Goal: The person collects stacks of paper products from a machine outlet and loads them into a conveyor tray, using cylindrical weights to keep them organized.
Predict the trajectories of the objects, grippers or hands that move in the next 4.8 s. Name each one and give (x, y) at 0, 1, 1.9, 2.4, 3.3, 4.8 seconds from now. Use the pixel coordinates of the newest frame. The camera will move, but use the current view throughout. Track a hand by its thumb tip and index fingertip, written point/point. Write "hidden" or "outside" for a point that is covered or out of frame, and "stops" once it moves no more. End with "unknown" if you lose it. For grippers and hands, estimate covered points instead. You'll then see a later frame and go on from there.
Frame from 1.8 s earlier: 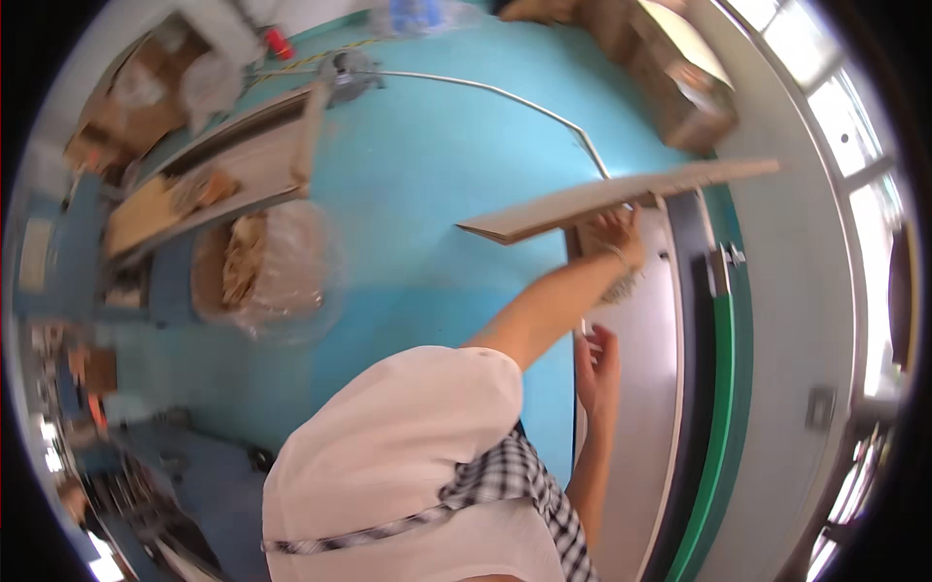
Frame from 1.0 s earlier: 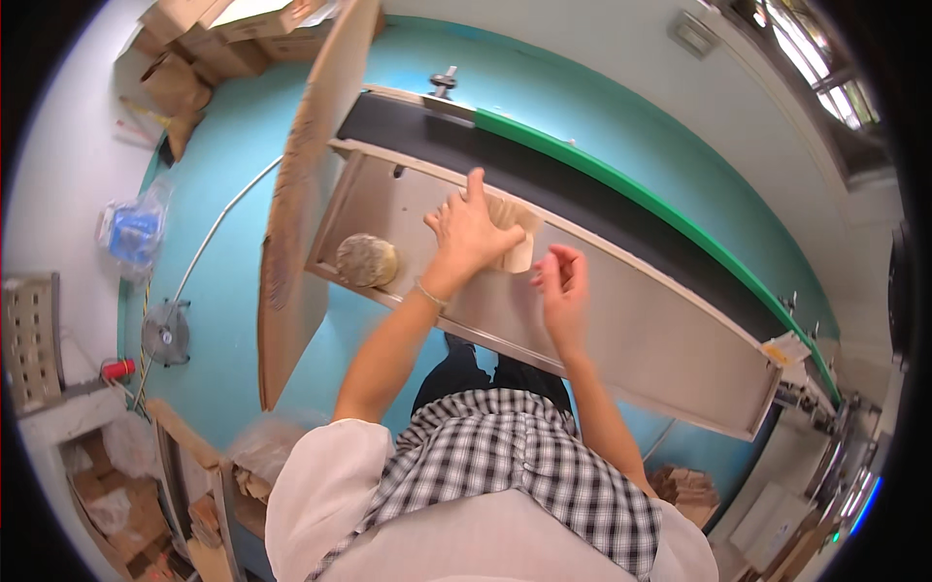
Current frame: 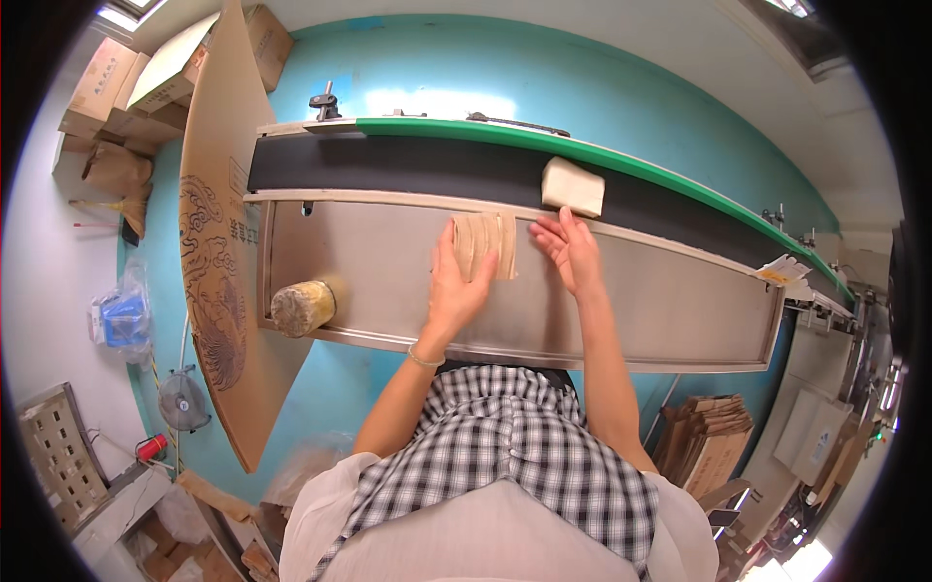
short stack of brown paper napkins: (484, 246) (485, 246) (505, 245) (521, 177) (608, 203) hidden
left hand: (501, 263)/(446, 219) (506, 261)/(471, 225) (525, 261)/(488, 224) (514, 200)/(515, 166) (489, 458)/(552, 377) outside
right hand: (556, 216)/(548, 215) (532, 245)/(529, 246) (521, 248)/(515, 245) (571, 253)/(563, 252) (666, 211)/(677, 200) (331, 536)/(327, 541)

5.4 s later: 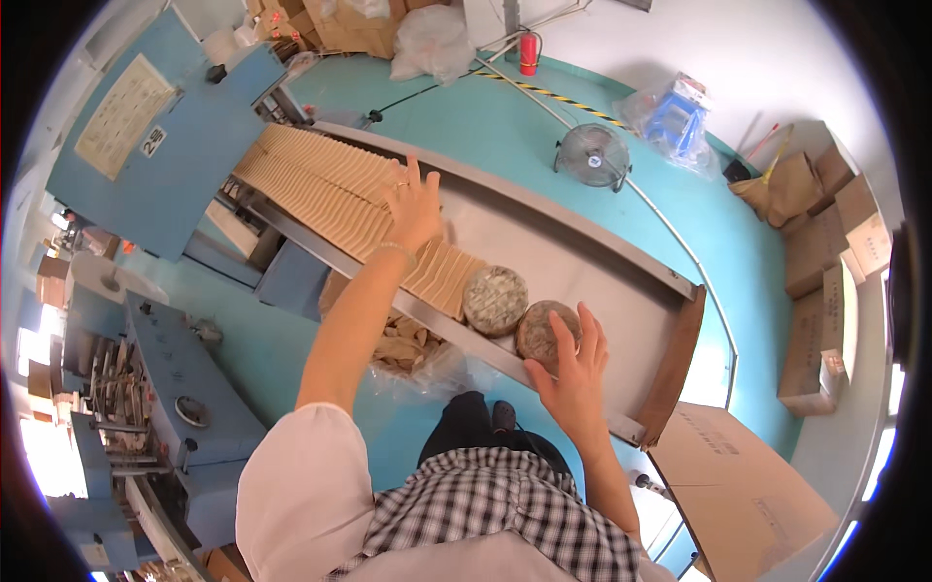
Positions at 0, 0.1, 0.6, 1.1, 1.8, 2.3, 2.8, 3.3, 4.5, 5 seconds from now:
long row of brown paper napkins: (371, 240) (371, 240) (371, 240) (371, 240) (391, 247) (394, 249) (403, 257) (410, 253) (488, 308) (441, 288)
brown cylindrical weight: (548, 333) (547, 334) (529, 241) (418, 197) stops
grey-topped cylindrical weight: (495, 300) (495, 300) (495, 300) (507, 308) (589, 262) (589, 262) (589, 262) (589, 262) (477, 185) (364, 209)
left hand: (433, 207)/(432, 177) (430, 209)/(430, 180) (401, 196)/(410, 194) (469, 320)/(471, 276) (354, 232)/(318, 218) (304, 195)/(282, 202) (311, 200)/(300, 202) (324, 182)/(319, 185) (417, 259)/(401, 236) (427, 256)/(409, 235)
right hand: (538, 362)/(552, 322) (538, 361)/(558, 314) (523, 248)/(550, 223) (494, 341)/(500, 274) (499, 318)/(513, 284) (496, 314)/(510, 281) (470, 325)/(508, 272) (478, 276)/(507, 243) (476, 211)/(475, 154) (340, 216)/(351, 194)

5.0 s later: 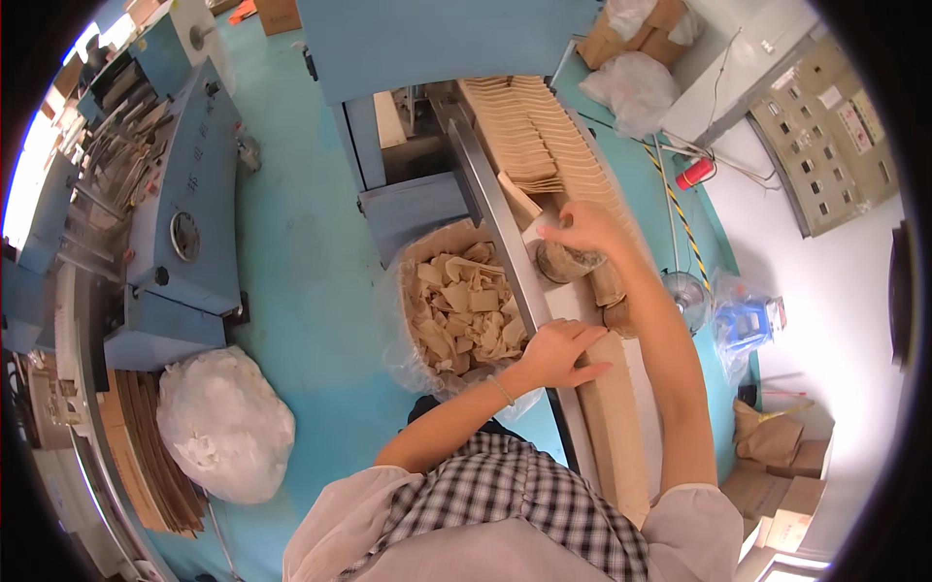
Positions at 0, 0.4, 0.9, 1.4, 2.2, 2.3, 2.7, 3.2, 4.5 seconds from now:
long row of brown paper napkins: (616, 422) (611, 414) (611, 412) (612, 415) (614, 419) (614, 427) (588, 417) (610, 433) outside
grey-topped cylindrical weight: (566, 256) (561, 255) (561, 255) (561, 255) (535, 214) (551, 197) (551, 197) (551, 197) hidden
left hand: (603, 366)/(599, 332) (605, 364)/(601, 330) (605, 364)/(598, 331) (604, 362)/(597, 331) (601, 363)/(596, 332) (599, 365)/(596, 335) (572, 322)/(577, 289) (567, 386)/(615, 341) outside
right hand: (541, 239)/(557, 222) (547, 193)/(553, 190) (539, 215)/(549, 198) (530, 238)/(530, 237) (526, 201)/(525, 178) (528, 227)/(530, 208) (640, 405)/(658, 396) (601, 506)/(653, 498) outside

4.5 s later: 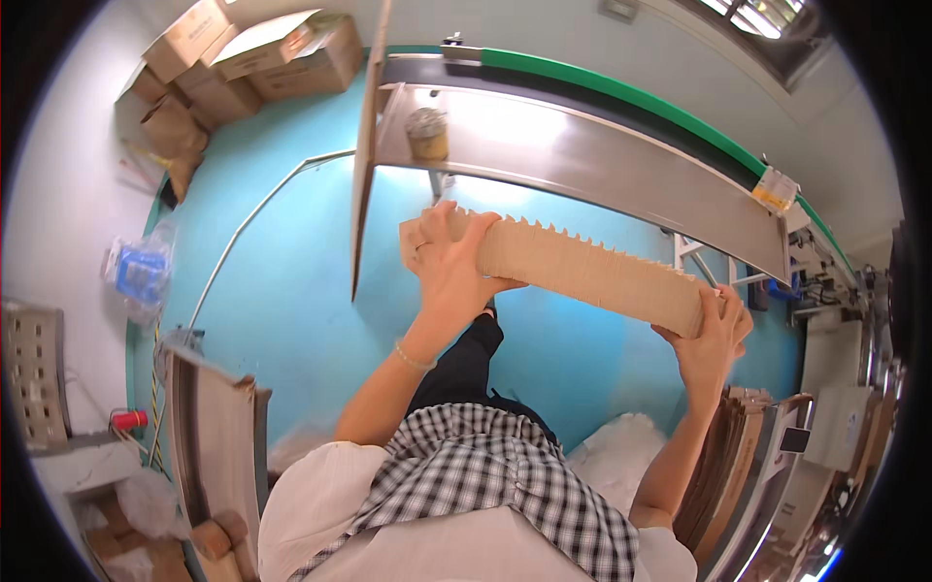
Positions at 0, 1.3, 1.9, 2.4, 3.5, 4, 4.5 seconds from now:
long row of brown paper napkins: (568, 266) (560, 155) (588, 165) (597, 147) (595, 139) stops
yellow-taped cylindrical weight: (427, 134) (423, 126) (461, 111) stops
left hand: (515, 280)/(493, 221) (442, 144)/(406, 122) (558, 108)/(545, 82) (676, 171)/(667, 159) (661, 168)/(659, 149) (656, 166)/(653, 147) (651, 165)/(648, 145)
right hand: (661, 326)/(697, 285) (639, 188)/(656, 181) (678, 171)/(674, 176) (686, 167)/(681, 171) (670, 170)/(665, 175) (665, 170)/(658, 173) (655, 164)/(649, 170)

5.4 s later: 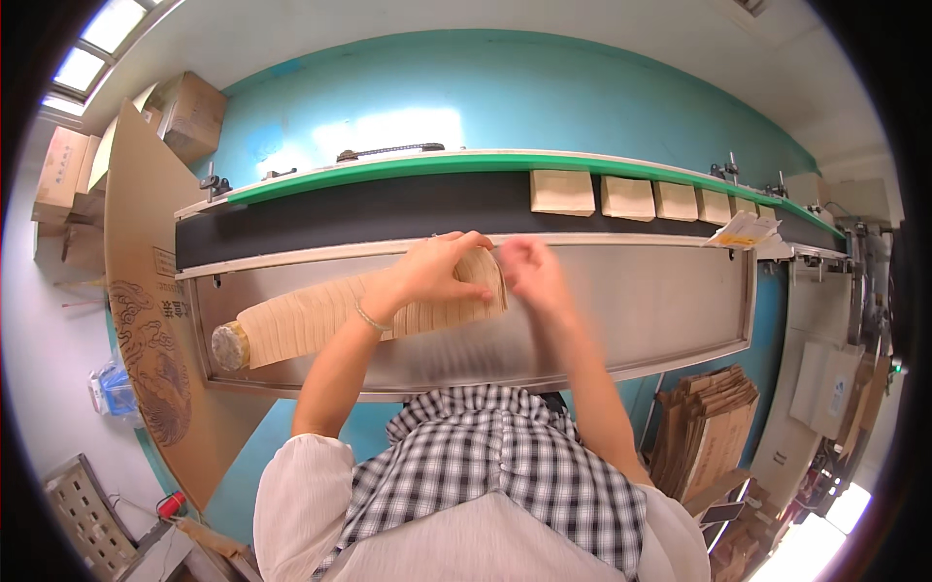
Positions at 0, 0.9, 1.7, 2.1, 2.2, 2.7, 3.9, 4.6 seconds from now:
long row of brown paper napkins: (371, 306) (364, 308) (354, 309) (347, 311) (346, 314) (343, 311) (329, 311) (327, 313)
left hand: (486, 297)/(484, 248) (465, 303)/(468, 243) (456, 304)/(458, 248) (453, 304)/(453, 248) (449, 304)/(451, 246) (440, 307)/(443, 251) (416, 306)/(417, 250) (404, 304)/(403, 251)
right hand: (510, 244)/(509, 244) (490, 270)/(487, 266) (474, 273)/(475, 268) (515, 231)/(511, 233) (472, 263)/(477, 259) (489, 239)/(490, 237) (468, 229)/(473, 232) (429, 255)/(438, 254)

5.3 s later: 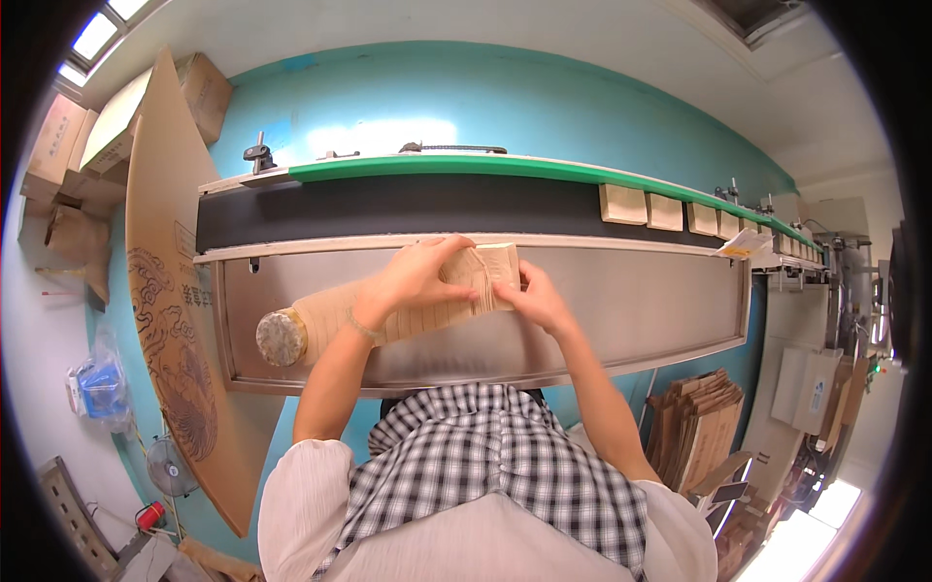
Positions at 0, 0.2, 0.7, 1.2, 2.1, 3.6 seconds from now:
long row of brown paper napkins: (393, 300) (393, 299) (385, 303) (382, 305) (374, 309) (362, 314)
left hand: (474, 294)/(467, 244) (474, 294)/(467, 246) (464, 302)/(461, 247) (457, 303)/(455, 244) (439, 308)/(436, 252) (420, 307)/(409, 263)
right hand: (493, 280)/(494, 271) (542, 210)/(533, 211) (486, 271)/(482, 268) (462, 272)/(465, 267) (465, 273)/(462, 271) (465, 224)/(461, 229)

